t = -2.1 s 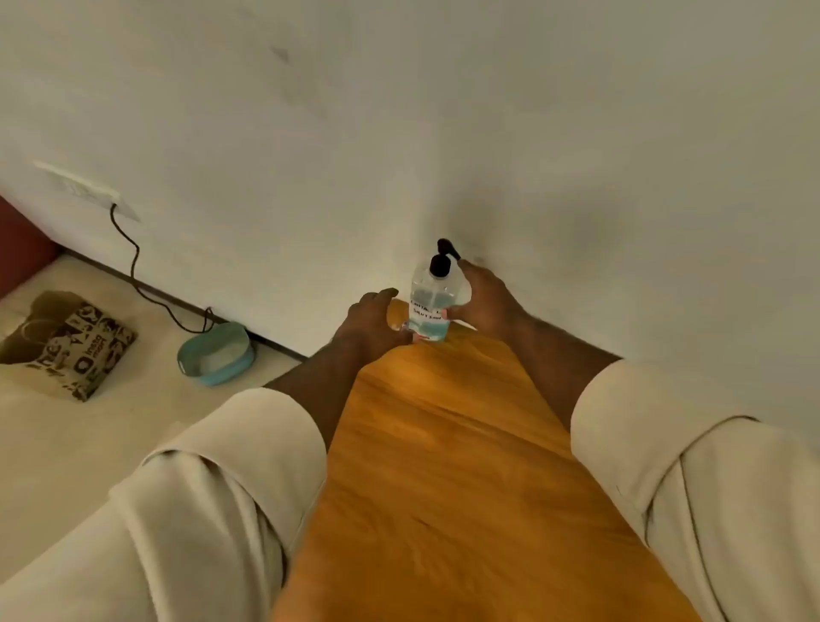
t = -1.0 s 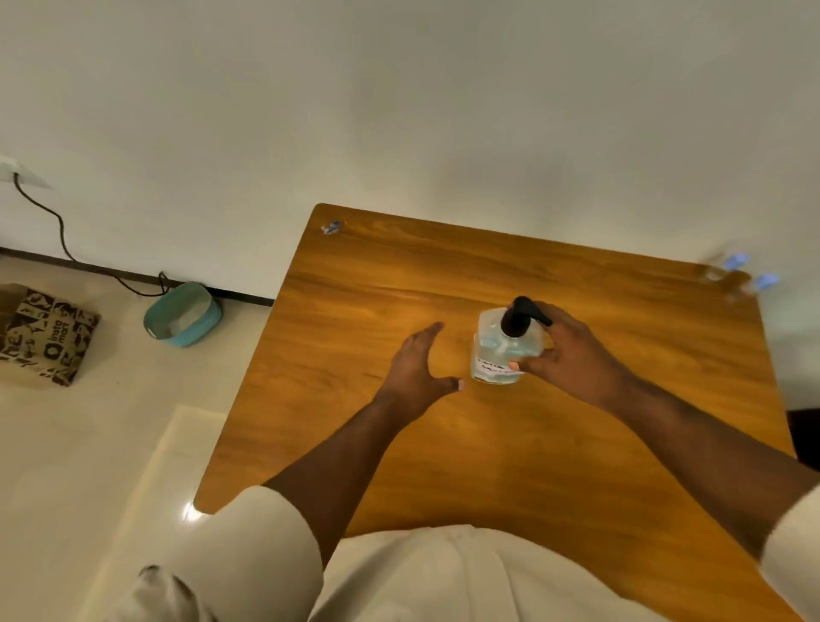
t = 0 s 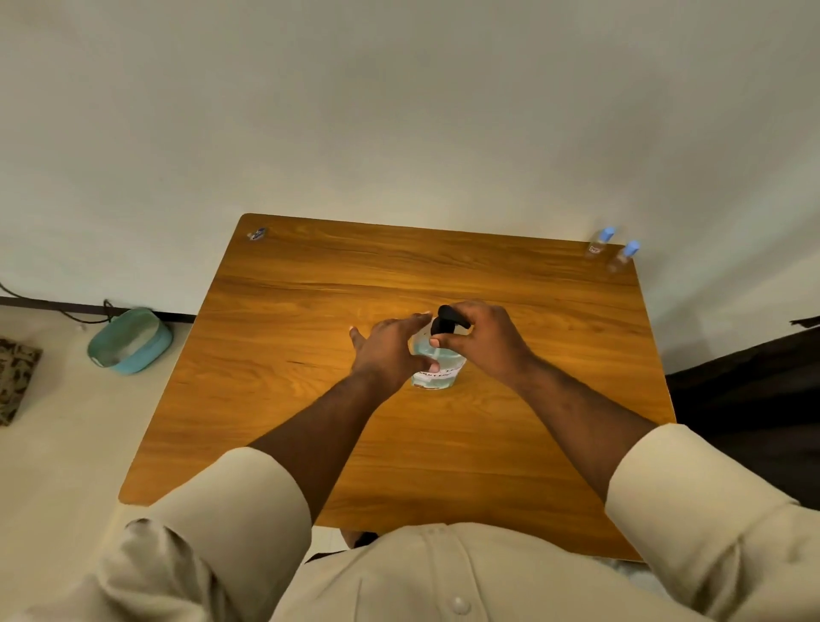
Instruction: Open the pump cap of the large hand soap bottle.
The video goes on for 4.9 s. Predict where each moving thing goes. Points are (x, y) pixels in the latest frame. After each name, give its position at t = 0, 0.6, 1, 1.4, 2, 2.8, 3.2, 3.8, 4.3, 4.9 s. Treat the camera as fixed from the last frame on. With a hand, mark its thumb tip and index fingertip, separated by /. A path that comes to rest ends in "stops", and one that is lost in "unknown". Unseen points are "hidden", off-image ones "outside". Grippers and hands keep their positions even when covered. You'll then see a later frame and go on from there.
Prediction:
black pump cap with white tube: (443, 326) (443, 328) (443, 329) (443, 327) (442, 326) (444, 327) (443, 324) (454, 300) (463, 257) (492, 238)
right hand: (432, 340)/(434, 321) (424, 349)/(430, 294) (424, 351)/(438, 287) (425, 346)/(447, 284) (423, 347)/(441, 304) (424, 347)/(436, 290) (430, 338)/(445, 283) (437, 318)/(449, 280) (438, 276)/(441, 247) (465, 248)/(474, 225)

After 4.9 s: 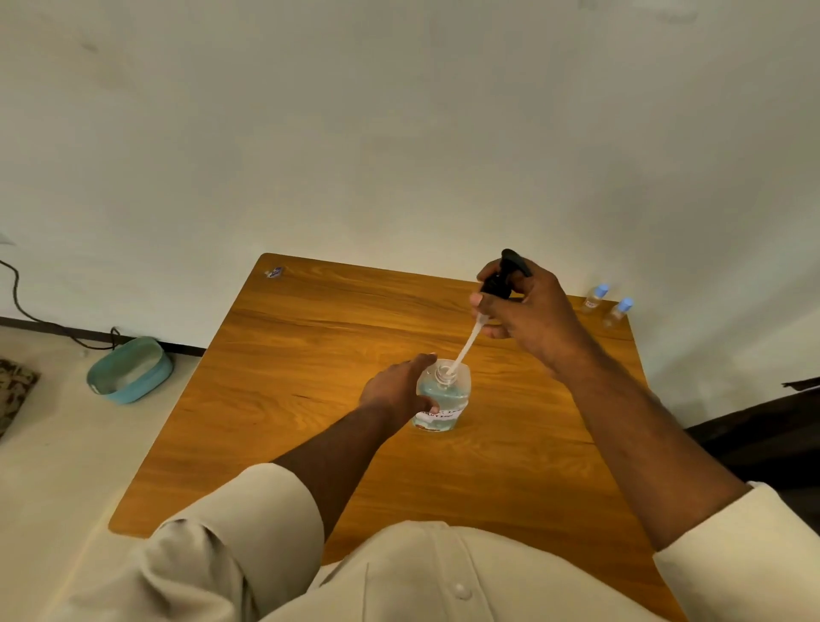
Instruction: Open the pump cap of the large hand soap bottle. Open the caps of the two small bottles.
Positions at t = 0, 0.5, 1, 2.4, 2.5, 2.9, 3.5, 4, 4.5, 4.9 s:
black pump cap with white tube: (497, 286) (502, 282) (510, 265) (304, 412) (302, 405) stops
small clear bottle: (612, 317) (612, 317) (612, 317) (612, 317) (612, 317) (612, 317) (612, 317) (614, 320) (603, 329) (581, 374)
small blue cap: (624, 305) (624, 305) (624, 305) (624, 305) (624, 305) (624, 305) (624, 305) (623, 306) (619, 316) (602, 361)
left hand: (435, 408)/(432, 350) (434, 408)/(432, 352) (437, 408)/(419, 344) (261, 427)/(252, 384) (265, 418)/(253, 384) (341, 328)/(329, 291) (573, 324)/(553, 283) (570, 353)/(551, 318) (582, 355)/(550, 327) (614, 379)/(596, 356)
right hand: (473, 293)/(482, 273) (476, 297)/(478, 277) (485, 280)/(487, 250) (302, 404)/(286, 400) (303, 389)/(287, 385) (372, 285)/(360, 270) (660, 349)/(647, 322) (634, 319)/(631, 303) (619, 312)/(627, 317) (600, 364)/(612, 359)

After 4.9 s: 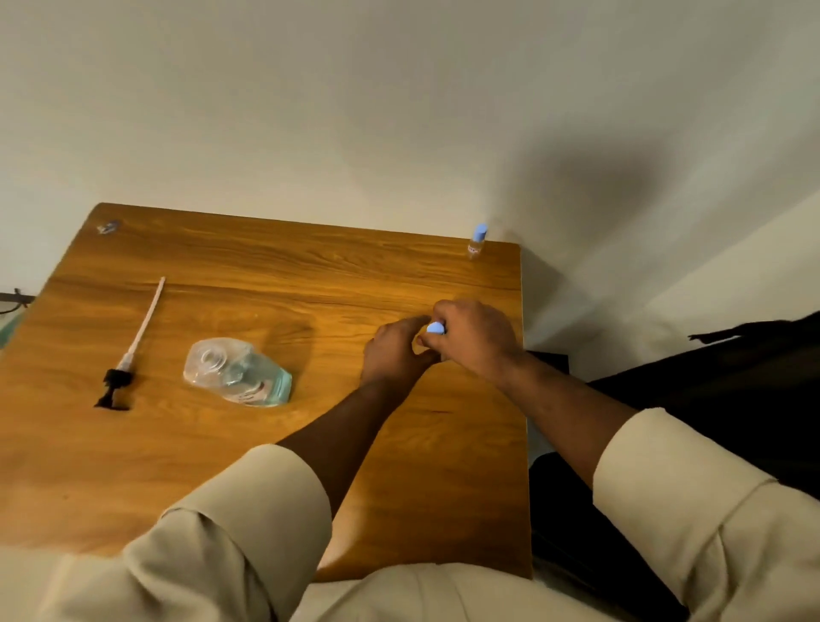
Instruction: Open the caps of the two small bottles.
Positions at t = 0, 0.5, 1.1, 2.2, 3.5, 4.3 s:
small clear bottle: (424, 340) (369, 387) (361, 379) stops
small blue cap: (436, 328) (374, 389) (352, 380) (392, 384) stops
small clear bottle: (474, 247) (474, 247) (474, 247) (474, 247) (472, 250) (397, 310)
small blue cap: (480, 232) (480, 232) (480, 232) (480, 232) (477, 232) (404, 287)
left hand: (444, 350)/(433, 321) (378, 410)/(367, 386) (364, 408)/(358, 375) (368, 392)/(365, 364) (456, 277)/(448, 253) (401, 325)/(388, 299)
right hand: (419, 335)/(437, 328) (375, 411)/(340, 385) (330, 403)/(319, 368) (386, 394)/(385, 371) (478, 239)/(477, 219) (391, 293)/(401, 284)

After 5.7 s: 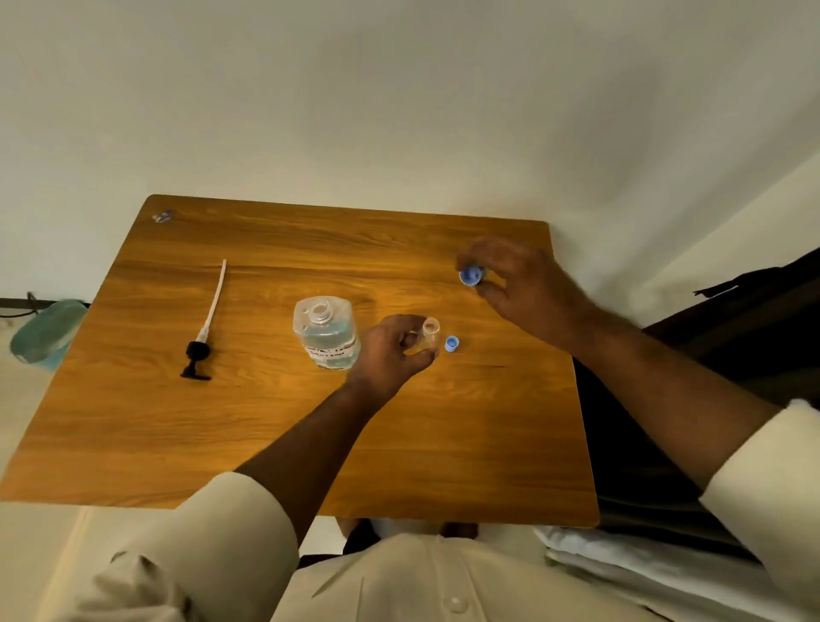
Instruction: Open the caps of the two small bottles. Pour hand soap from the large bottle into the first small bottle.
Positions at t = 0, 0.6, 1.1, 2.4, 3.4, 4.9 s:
large clear soap bottle: (327, 332) (327, 332) (327, 332) (335, 326) (284, 80) (292, 36)
small clear bottle: (428, 335) (429, 370) (412, 369) (268, 305) (202, 154) (207, 143)
small blue cap: (471, 274) (461, 371) stops
left hand: (434, 353)/(430, 328) (428, 381)/(430, 365) (425, 380)/(420, 359) (278, 323)/(269, 283) (212, 174)/(184, 87) (219, 167)/(191, 81)
right hand: (474, 284)/(457, 267) (457, 376)/(457, 359) (454, 378)/(467, 349) (300, 345)/(317, 287) (259, 127)/(218, 19) (273, 114)/(208, 18)

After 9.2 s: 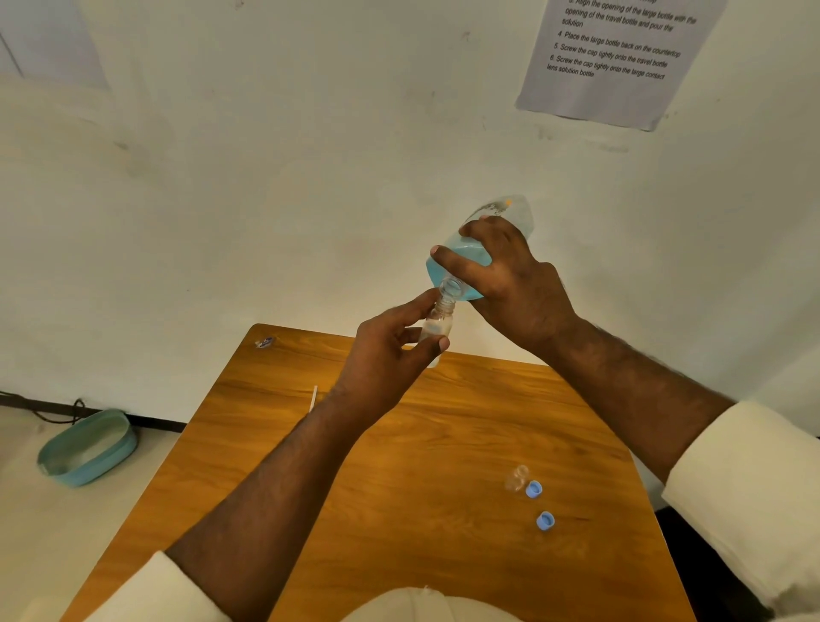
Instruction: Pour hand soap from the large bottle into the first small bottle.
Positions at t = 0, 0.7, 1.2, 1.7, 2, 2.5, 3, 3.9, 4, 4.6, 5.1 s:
large clear soap bottle: (478, 247) (481, 247) (480, 245) (478, 244) (478, 247) (480, 248) (479, 253) (434, 456) (433, 470) (432, 456) (432, 456)
small clear bottle: (437, 321) (439, 324) (438, 323) (439, 321) (439, 323) (440, 322) (440, 321) (428, 406) (429, 417) (483, 460) (520, 455)
small blue cap: (546, 521) (546, 521) (546, 521) (546, 521) (546, 521) (546, 521) (546, 521) (546, 521) (546, 521) (553, 511) (575, 485)
left hand: (443, 338)/(435, 286) (448, 339)/(439, 286) (447, 337)/(437, 284) (447, 338)/(438, 283) (448, 338)/(438, 284) (449, 337)/(441, 284) (450, 335)/(442, 279) (438, 423)/(428, 392) (438, 433)/(430, 406) (494, 478)/(484, 447) (533, 470)/(517, 441)
right hand: (477, 295)/(447, 249) (481, 294)/(449, 248) (478, 291)/(446, 245) (477, 292)/(446, 245) (476, 295)/(447, 246) (478, 294)/(450, 247) (470, 295)/(450, 243) (418, 464)/(432, 411) (417, 481)/(430, 427) (525, 518)/(523, 494) (542, 498)/(538, 467)

